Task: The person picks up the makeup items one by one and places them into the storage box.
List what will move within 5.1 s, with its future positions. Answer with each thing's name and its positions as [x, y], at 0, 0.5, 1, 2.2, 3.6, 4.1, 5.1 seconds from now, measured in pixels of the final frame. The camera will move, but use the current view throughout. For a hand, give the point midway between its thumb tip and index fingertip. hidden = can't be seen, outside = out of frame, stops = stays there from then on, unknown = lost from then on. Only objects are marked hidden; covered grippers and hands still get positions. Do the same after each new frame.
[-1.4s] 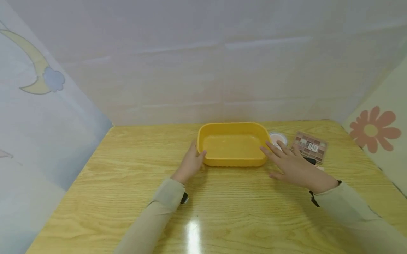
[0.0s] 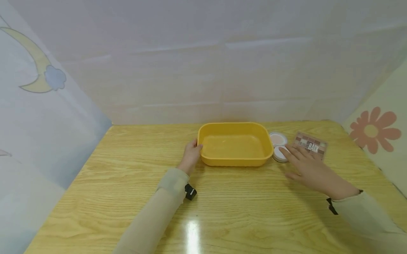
right hand: [287, 162] [296, 161] [296, 159] [286, 157] [280, 156] [280, 157] [285, 152]

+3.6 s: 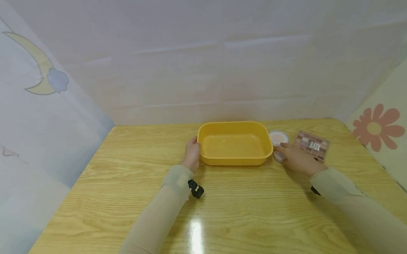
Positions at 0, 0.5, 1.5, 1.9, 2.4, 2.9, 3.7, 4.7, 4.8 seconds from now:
small white round compact: [280, 154] [281, 154] [284, 149] [282, 146] [277, 144] [268, 143] [258, 142] [245, 142] [244, 141]
right hand: [281, 155] [281, 156] [285, 150] [284, 147] [279, 144] [270, 143] [260, 143] [248, 142] [247, 142]

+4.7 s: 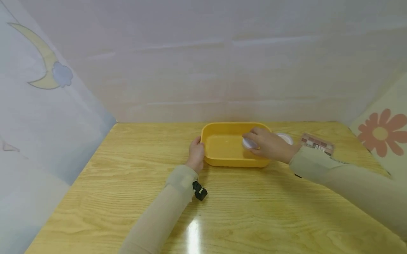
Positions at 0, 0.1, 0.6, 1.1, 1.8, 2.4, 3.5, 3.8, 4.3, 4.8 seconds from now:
small white round compact: [249, 143] [248, 143] [244, 144] [239, 145] [234, 148] [229, 150] [221, 154] [219, 154] [215, 154] [214, 154]
right hand: [252, 144] [251, 144] [247, 145] [241, 146] [236, 149] [232, 152] [223, 156] [223, 156] [216, 155] [214, 155]

